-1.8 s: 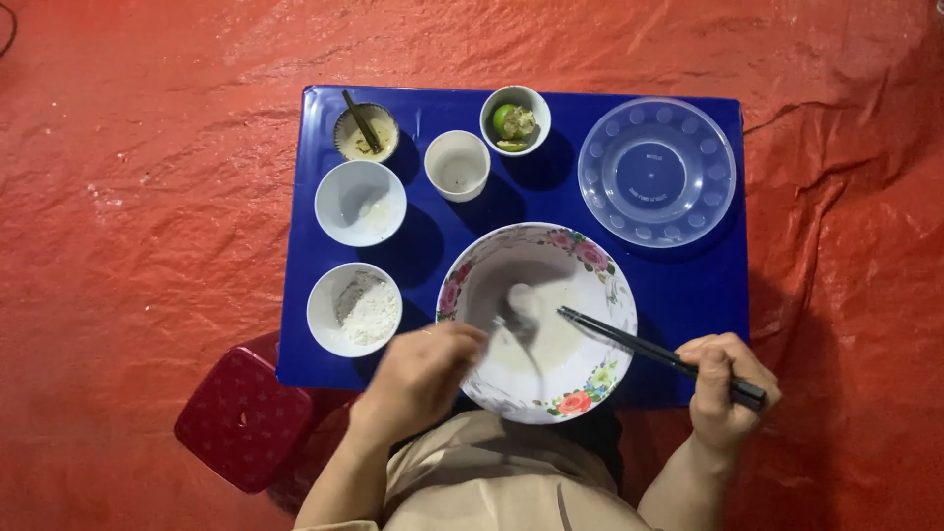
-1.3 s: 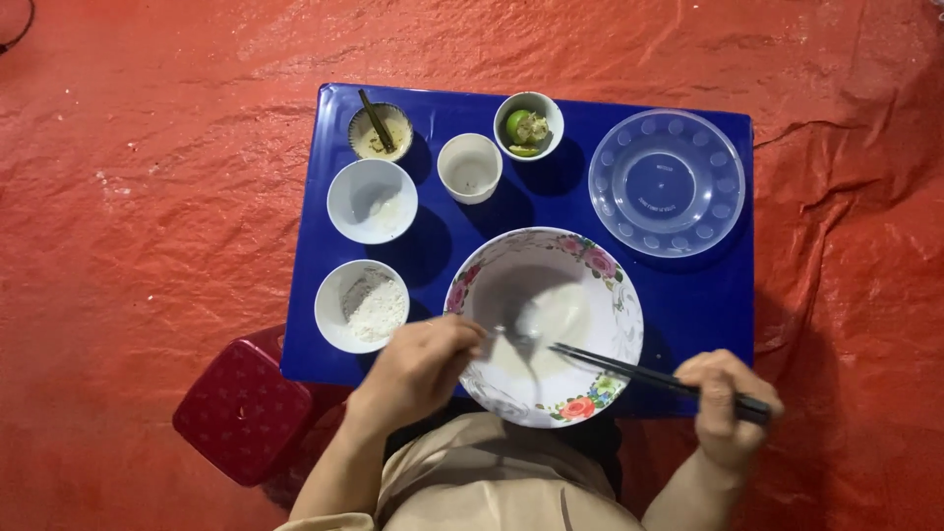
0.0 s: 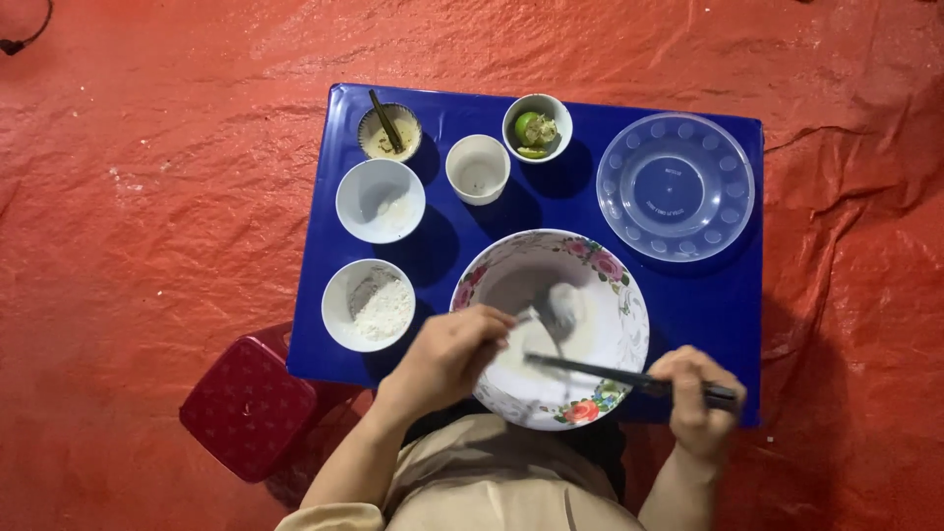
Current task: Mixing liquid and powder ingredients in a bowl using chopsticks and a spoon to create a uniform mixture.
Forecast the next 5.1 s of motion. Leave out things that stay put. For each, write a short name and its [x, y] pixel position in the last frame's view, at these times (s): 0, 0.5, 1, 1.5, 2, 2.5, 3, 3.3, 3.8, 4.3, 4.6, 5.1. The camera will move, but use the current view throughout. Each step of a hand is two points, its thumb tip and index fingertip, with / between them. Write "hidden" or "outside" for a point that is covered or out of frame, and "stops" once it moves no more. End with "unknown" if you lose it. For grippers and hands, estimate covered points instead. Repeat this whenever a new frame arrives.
metal spoon: [529, 314] [493, 317] [529, 306] [501, 296] [504, 315] [498, 343] [486, 347] [487, 342] [475, 331] [473, 325] [473, 325] [525, 330]
pair of black chopsticks: [633, 379] [665, 375] [637, 375] [682, 363] [686, 374] [678, 376] [680, 368] [677, 366] [677, 363] [693, 360] [690, 361] [695, 368]
left hand: [503, 340]/[502, 337] [463, 326]/[467, 329] [512, 343]/[505, 343] [475, 349]/[476, 347] [438, 500]/[441, 436] [464, 440]/[472, 430] [421, 454]/[436, 435] [439, 379]/[448, 376] [408, 333]/[420, 316] [346, 230]/[343, 217] [388, 347]/[384, 281] [476, 342]/[485, 336]
right hand: [681, 358]/[656, 380] [727, 359]/[694, 378] [686, 360]/[660, 380] [744, 361]/[715, 374] [757, 387]/[724, 390] [751, 384]/[714, 394] [756, 375]/[721, 384] [750, 372]/[717, 381] [746, 365]/[715, 378] [775, 362]/[742, 379] [769, 363]/[735, 376] [777, 378]/[743, 393]

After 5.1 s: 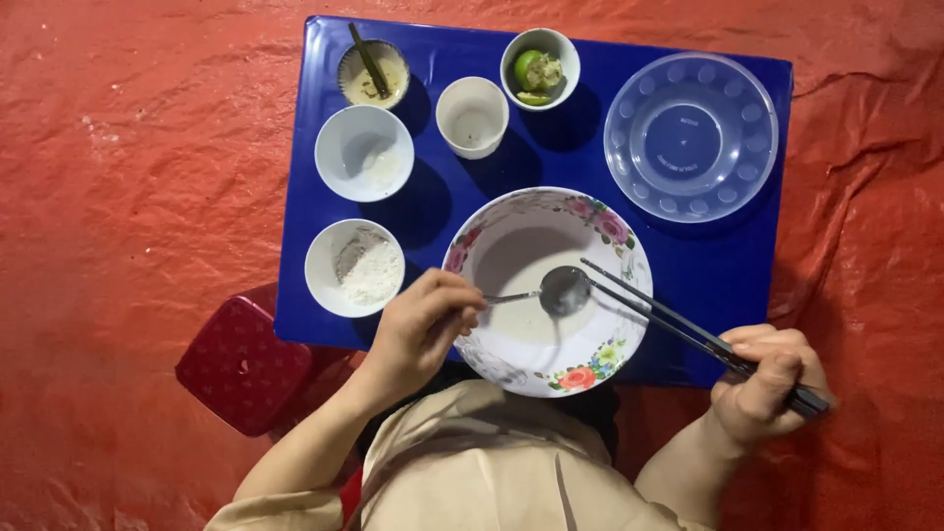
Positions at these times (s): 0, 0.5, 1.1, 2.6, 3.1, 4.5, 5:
metal spoon: [524, 296] [510, 288] [496, 323] [337, 163] [308, 164] [483, 259] [511, 257]
pair of black chopsticks: [702, 338] [703, 339] [691, 334] [685, 329] [687, 330] [674, 348] [686, 340]
left hand: [471, 310]/[481, 303] [459, 421]/[447, 420] [444, 430]/[446, 414] [309, 196]/[313, 193] [239, 194]/[252, 186] [441, 285]/[454, 286] [445, 291]/[453, 287]
right hand: [790, 351]/[750, 363] [806, 371]/[758, 372] [787, 349]/[744, 359] [768, 339]/[729, 346] [769, 338]/[729, 346] [737, 334]/[695, 358] [764, 361]/[728, 363]

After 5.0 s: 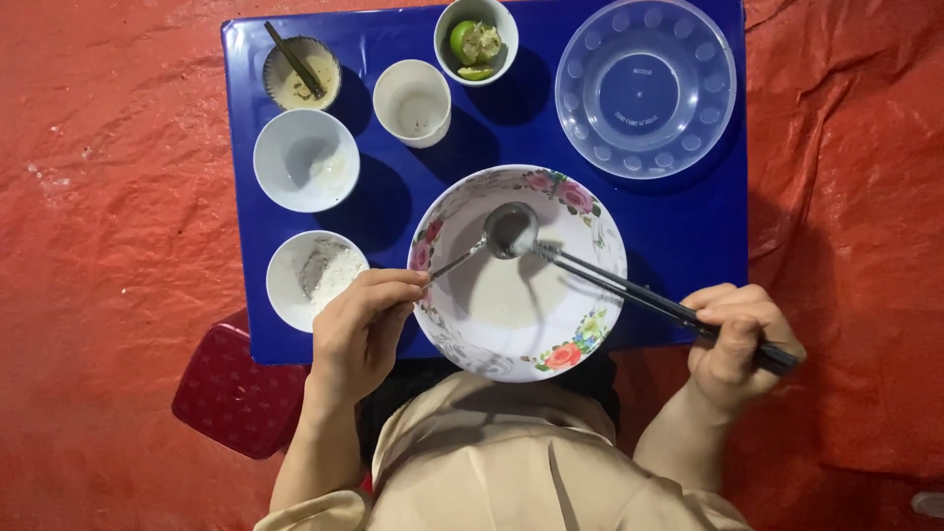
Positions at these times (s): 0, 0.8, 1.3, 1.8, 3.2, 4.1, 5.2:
metal spoon: [472, 251] [485, 272] [436, 280] [470, 259] [421, 333] [425, 314] [475, 267]
pair of black chopsticks: [664, 305] [662, 308] [685, 314] [684, 310] [664, 304] [678, 300] [680, 306]
left hand: [407, 298]/[414, 293] [437, 337]/[442, 323] [392, 335]/[400, 330] [436, 309]/[444, 303] [433, 387]/[438, 387] [441, 369]/[442, 378] [465, 337]/[474, 327]
right hand: [742, 317]/[709, 322] [732, 319]/[704, 321] [772, 326]/[730, 332] [776, 328]/[735, 334] [731, 301]/[701, 309] [757, 308]/[722, 313] [762, 317]/[723, 326]

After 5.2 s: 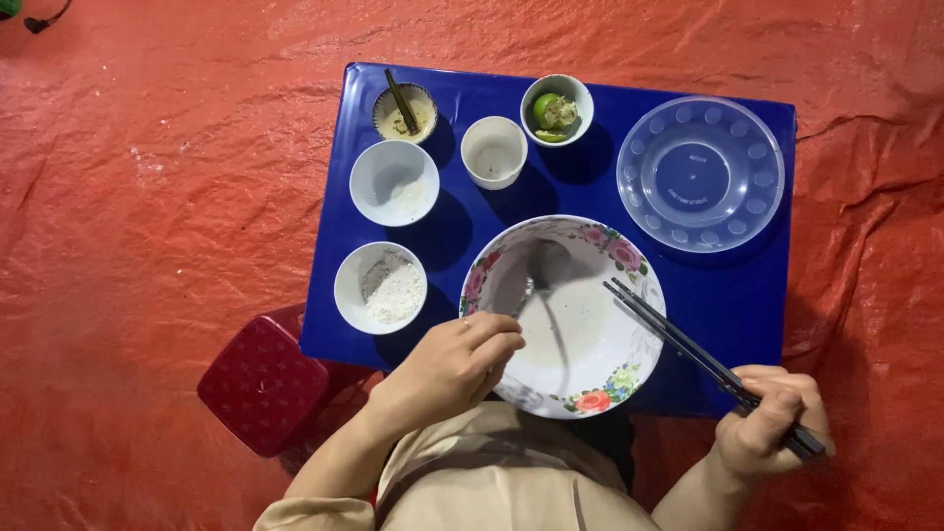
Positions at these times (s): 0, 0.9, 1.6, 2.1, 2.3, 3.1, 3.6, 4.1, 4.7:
metal spoon: [528, 289] [552, 300] [576, 316] [578, 332] [565, 280] [529, 309] [567, 276] [546, 261] [581, 290]
pair of black chopsticks: [711, 366] [708, 373] [726, 397] [730, 391] [729, 386] [685, 373] [676, 391] [698, 401] [718, 413]
left hand: [508, 351]/[517, 342] [530, 371]/[535, 359] [527, 368]/[541, 357] [516, 393]/[530, 385] [518, 338]/[532, 331] [482, 378]/[490, 361] [534, 335]/[548, 335] [508, 326]/[520, 316] [521, 352]/[534, 353]
right hand: [791, 387]/[751, 393] [786, 406]/[743, 400] [815, 444]/[768, 434] [833, 455]/[782, 442] [831, 455]/[781, 440] [737, 406]/[711, 399] [737, 421]/[696, 419] [774, 431]/[733, 428] [826, 451]/[772, 449]

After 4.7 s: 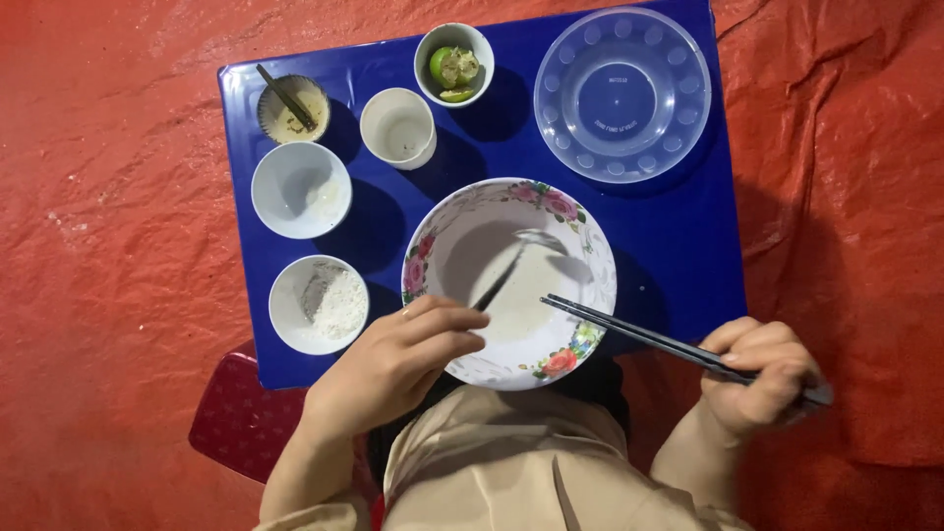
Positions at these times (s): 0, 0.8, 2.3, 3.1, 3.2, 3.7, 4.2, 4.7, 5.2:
metal spoon: [510, 265] [481, 335] [498, 354] [433, 314] [452, 350] [454, 302] [449, 272] [459, 256] [512, 309]
pair of black chopsticks: [683, 348] [660, 333] [692, 335] [633, 312] [628, 313] [654, 319] [668, 335] [653, 339] [700, 362]
left hand: [462, 347]/[477, 343] [453, 409]/[455, 396] [457, 454]/[476, 443] [431, 403]/[432, 388] [441, 424]/[443, 409] [427, 395]/[433, 375] [431, 347]/[435, 331] [442, 335]/[452, 318] [459, 396]/[475, 376]
right hand: [789, 365]/[741, 371] [738, 352]/[701, 350] [824, 389]/[764, 366] [683, 343]/[660, 330] [667, 340]/[651, 332] [719, 349]/[692, 338] [746, 367]/[709, 360] [710, 339]/[679, 350] [801, 372]/[754, 378]

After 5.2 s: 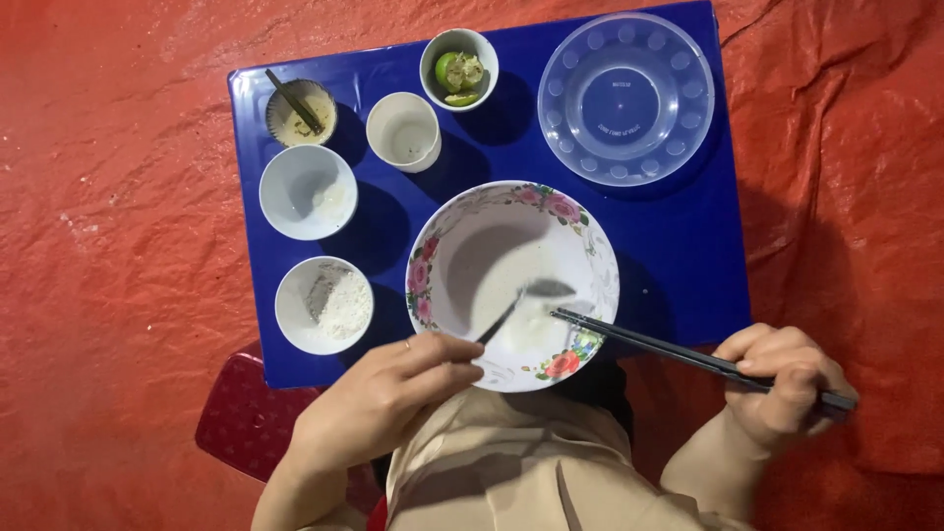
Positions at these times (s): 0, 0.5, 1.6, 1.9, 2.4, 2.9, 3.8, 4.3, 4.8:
metal spoon: [512, 305] [474, 233] [446, 262] [518, 270] [490, 330] [482, 245] [447, 268] [473, 329] [530, 283]
pair of black chopsticks: [701, 360] [638, 306] [677, 322] [694, 329] [690, 320] [674, 320] [668, 318] [680, 323] [684, 328]
left hand: [459, 392]/[475, 372] [421, 293]/[445, 295] [429, 340]/[441, 327] [483, 340]/[497, 329] [442, 428]/[459, 410] [437, 323]/[465, 315] [442, 342]/[439, 324] [445, 401]/[451, 382] [498, 365]/[521, 354]
right hand: [802, 369]/[755, 376] [682, 321]/[664, 324] [762, 347]/[721, 342] [811, 371]/[762, 362] [814, 362]/[761, 355] [768, 359]/[729, 353] [753, 358]/[713, 346] [781, 371]/[737, 360] [795, 385]/[745, 366]

